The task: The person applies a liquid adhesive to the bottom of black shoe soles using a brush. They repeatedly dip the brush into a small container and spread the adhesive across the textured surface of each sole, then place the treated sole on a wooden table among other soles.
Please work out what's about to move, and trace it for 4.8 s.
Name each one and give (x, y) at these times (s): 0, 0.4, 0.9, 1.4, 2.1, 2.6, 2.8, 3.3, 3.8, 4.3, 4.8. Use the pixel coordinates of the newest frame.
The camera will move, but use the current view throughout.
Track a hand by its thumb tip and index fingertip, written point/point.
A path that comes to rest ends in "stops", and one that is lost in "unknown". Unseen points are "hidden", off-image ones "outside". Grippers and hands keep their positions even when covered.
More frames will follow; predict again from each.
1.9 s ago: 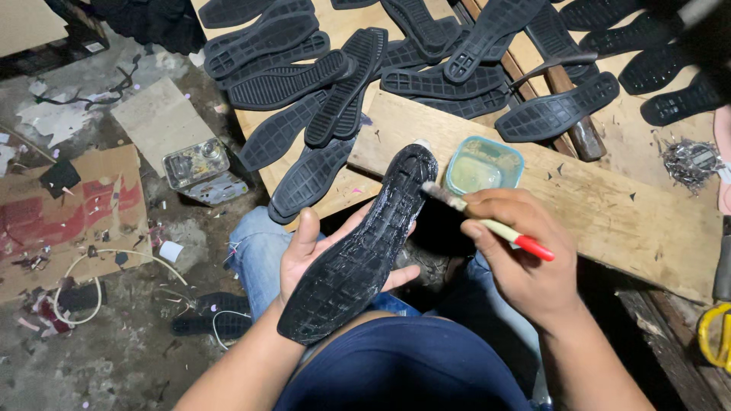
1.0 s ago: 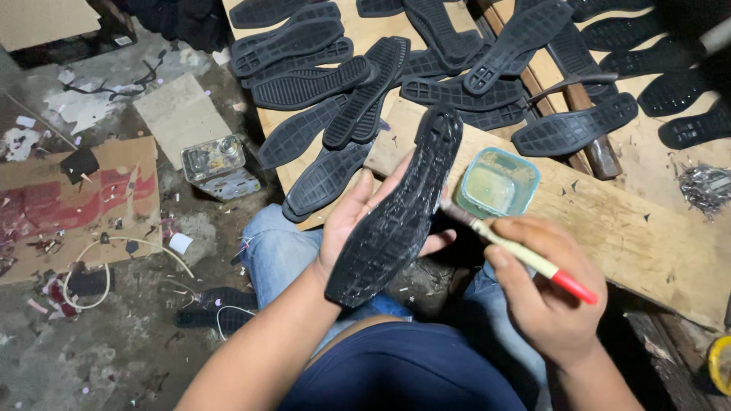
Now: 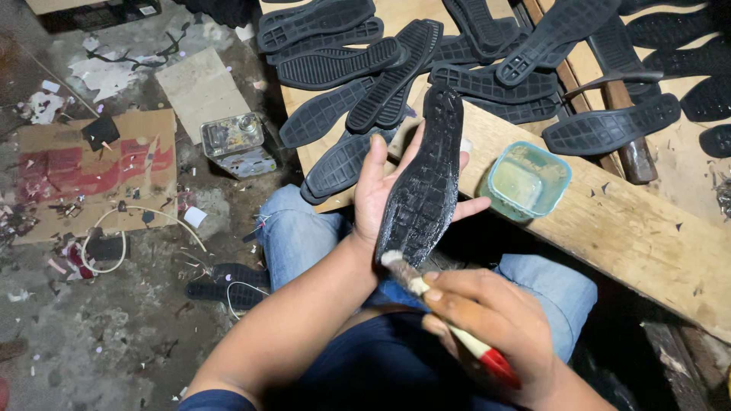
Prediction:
red-tipped glue brush: (451, 320) (441, 327) (492, 312) (629, 286) (690, 198) (673, 201) (655, 237) (641, 242) (619, 238) (616, 239) (642, 234)
black shoe sole: (423, 183) (413, 171) (403, 197) (405, 197) (418, 156) outside outside outside outside outside outside
left hand: (370, 138)/(439, 115) (358, 129)/(426, 102) (354, 147)/(430, 141) (352, 169)/(417, 151) (379, 120)/(430, 120) outside outside outside outside outside outside
right hand: (418, 326)/(428, 305) (426, 333)/(432, 312) (470, 323)/(477, 297) (623, 286)/(620, 269) (673, 198)/(693, 187) (653, 220)/(667, 206) (642, 232)/(656, 220) (633, 246)/(643, 240) (614, 256)/(623, 249) (616, 257)/(623, 249) (632, 238)/(636, 233)

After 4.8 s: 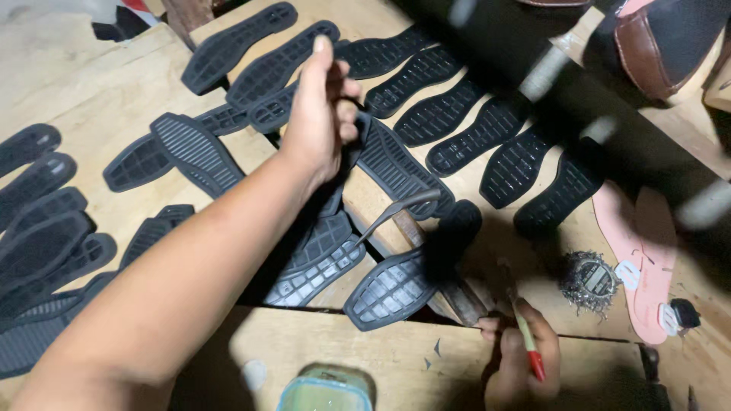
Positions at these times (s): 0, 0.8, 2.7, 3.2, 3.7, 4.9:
red-tipped glue brush: (523, 325) (515, 259) (455, 385) stops
stacked pair of black shoe soles: (154, 237) (154, 237) (154, 237) (154, 237) (186, 241) outside
left hand: (321, 42)/(346, 67) outside outside (181, 381)/(148, 358) (195, 281)/(165, 268) outside
right hand: (516, 334)/(520, 310) (491, 289)/(507, 268) outside outside outside outside

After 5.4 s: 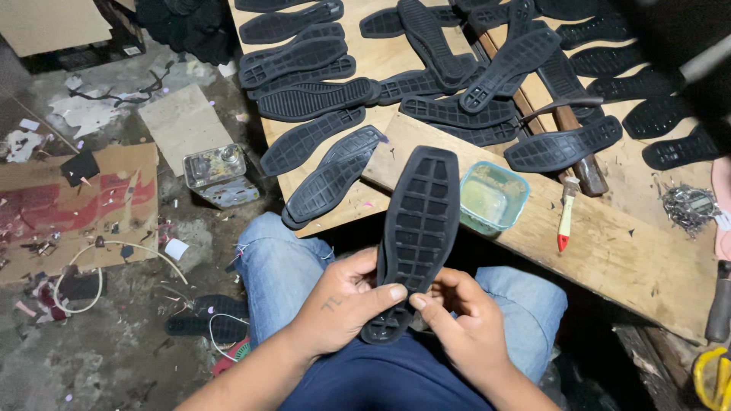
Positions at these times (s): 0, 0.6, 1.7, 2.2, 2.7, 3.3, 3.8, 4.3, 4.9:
stacked pair of black shoe soles: (415, 240) (414, 241) (477, 246) (414, 217) (394, 154) stops
black shoe sole: (329, 183) (329, 183) (329, 183) (345, 159) (331, 150) (280, 33) (322, 203) (333, 224) (312, 234)
black shoe sole: (344, 159) (344, 159) (344, 159) (352, 178) (346, 163) (299, 49) (300, 186) (318, 202) (295, 218)
left hand: (401, 292)/(415, 264) (389, 273)/(407, 257) (359, 207)/(356, 183) (337, 187)/(329, 162) (315, 182)/(314, 162) (258, 89)/(253, 62) (315, 247)/(319, 193) (317, 246)/(335, 215) (302, 268)/(281, 226)
right hand: (419, 305)/(423, 276) (431, 293)/(438, 285) (482, 288)/(486, 254) (426, 242)/(424, 210) (390, 171)/(404, 142) (388, 171)/(414, 138) (408, 251)/(410, 230) (503, 261)/(501, 251) (556, 225)/(569, 222)

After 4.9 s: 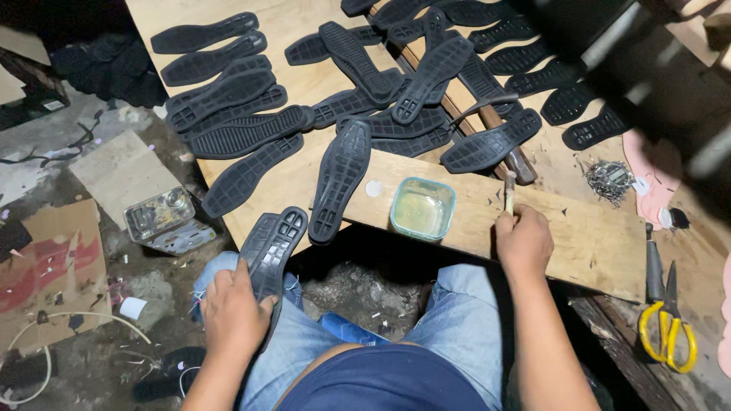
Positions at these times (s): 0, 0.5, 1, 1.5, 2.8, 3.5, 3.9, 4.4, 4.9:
red-tipped glue brush: (509, 200) (513, 244) (487, 224) (436, 255) (451, 278) (423, 282) (430, 259) (517, 248) (438, 275)
black shoe sole: (272, 265) (268, 286) (258, 327) (269, 335) (318, 306) (316, 311) (321, 312) (308, 312) (315, 318)
black shoe sole: (255, 251) (254, 255) (253, 261) (252, 272) stops
left hand: (271, 301)/(242, 262) (257, 301)/(270, 250) (212, 313)/(297, 264) (216, 317)/(314, 290) (266, 325)/(355, 251) (276, 331)/(350, 245) (285, 324)/(352, 250) (259, 299)/(343, 255) (262, 324)/(345, 253)
right hand: (507, 212)/(518, 207) (549, 234)/(543, 217) (506, 216)/(495, 209) (447, 234)/(435, 242) (478, 277)/(479, 253) (438, 286)/(442, 266) (426, 268)/(427, 256) (516, 262)/(512, 249) (438, 283)/(438, 266)

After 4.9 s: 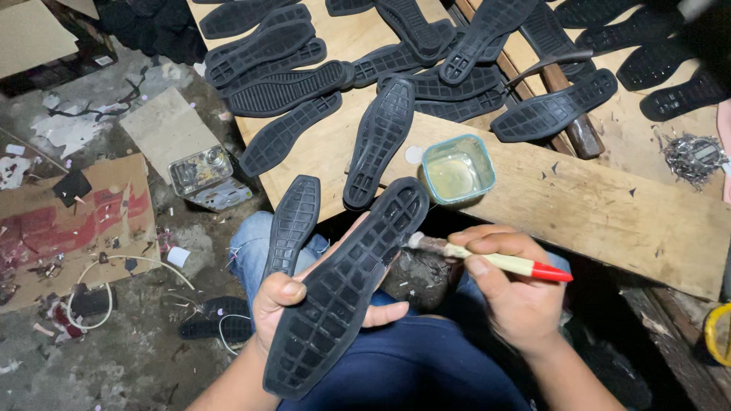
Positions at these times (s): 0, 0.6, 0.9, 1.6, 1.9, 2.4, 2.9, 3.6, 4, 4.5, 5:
red-tipped glue brush: (489, 258) (535, 286) (528, 279) (523, 257) (474, 284) (497, 255) (495, 275) (457, 264) (446, 258) (445, 267) (466, 163)
black shoe sole: (345, 288) (342, 294) (339, 296) (335, 313) (340, 317) (335, 316) (331, 306) (352, 293) (353, 295) (353, 279) (329, 285)
left hand: (293, 288)/(378, 223) (271, 285)/(373, 229) (291, 289)/(379, 232) (298, 288)/(385, 239) (312, 293)/(392, 243) (304, 293)/(384, 241) (296, 286)/(368, 226) (323, 275)/(387, 218) (328, 282)/(382, 222) (328, 277)/(370, 212) (290, 266)/(349, 239)
right hand: (475, 262)/(478, 244) (510, 291)/(512, 275) (513, 290)/(523, 273) (500, 264)/(509, 249) (462, 292)/(469, 269) (476, 265)/(482, 248) (475, 272)/(482, 261) (440, 274)/(447, 249) (423, 269)/(430, 253) (435, 265)/(442, 250) (449, 178)/(457, 167)

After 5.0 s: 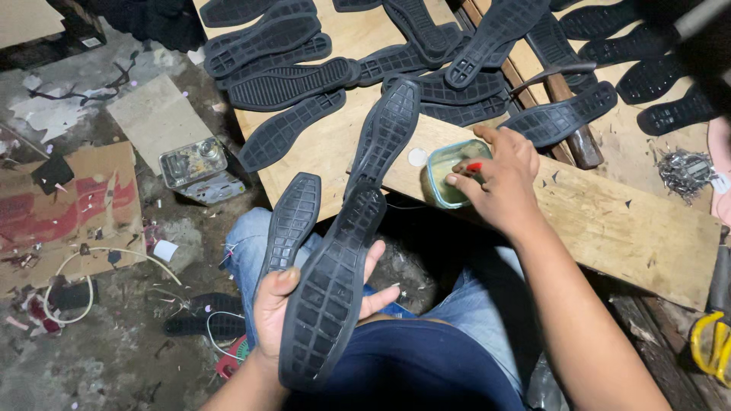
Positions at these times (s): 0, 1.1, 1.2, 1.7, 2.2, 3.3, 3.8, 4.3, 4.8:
red-tipped glue brush: (468, 168) (493, 275) (495, 259) (464, 308) (449, 345) (533, 187) (468, 171) (501, 226) (461, 291)
black shoe sole: (332, 288) (364, 272) (366, 268) (371, 245) (377, 225) (382, 241) (350, 252) (380, 228) (394, 217)
left hand: (293, 266)/(354, 241) (326, 282)/(391, 232) (328, 278)/(393, 230) (333, 233)/(398, 215) (346, 217)/(399, 190) (333, 265)/(406, 200) (305, 239)/(371, 211) (347, 189)/(387, 157) (364, 185)/(398, 146)
right hand: (451, 183)/(459, 172) (470, 274)/(469, 258) (469, 270)/(469, 253) (449, 318)/(448, 298) (431, 345)/(432, 325) (506, 193)/(505, 185) (453, 179)/(464, 169) (494, 225)/(489, 214) (434, 288)/(436, 273)

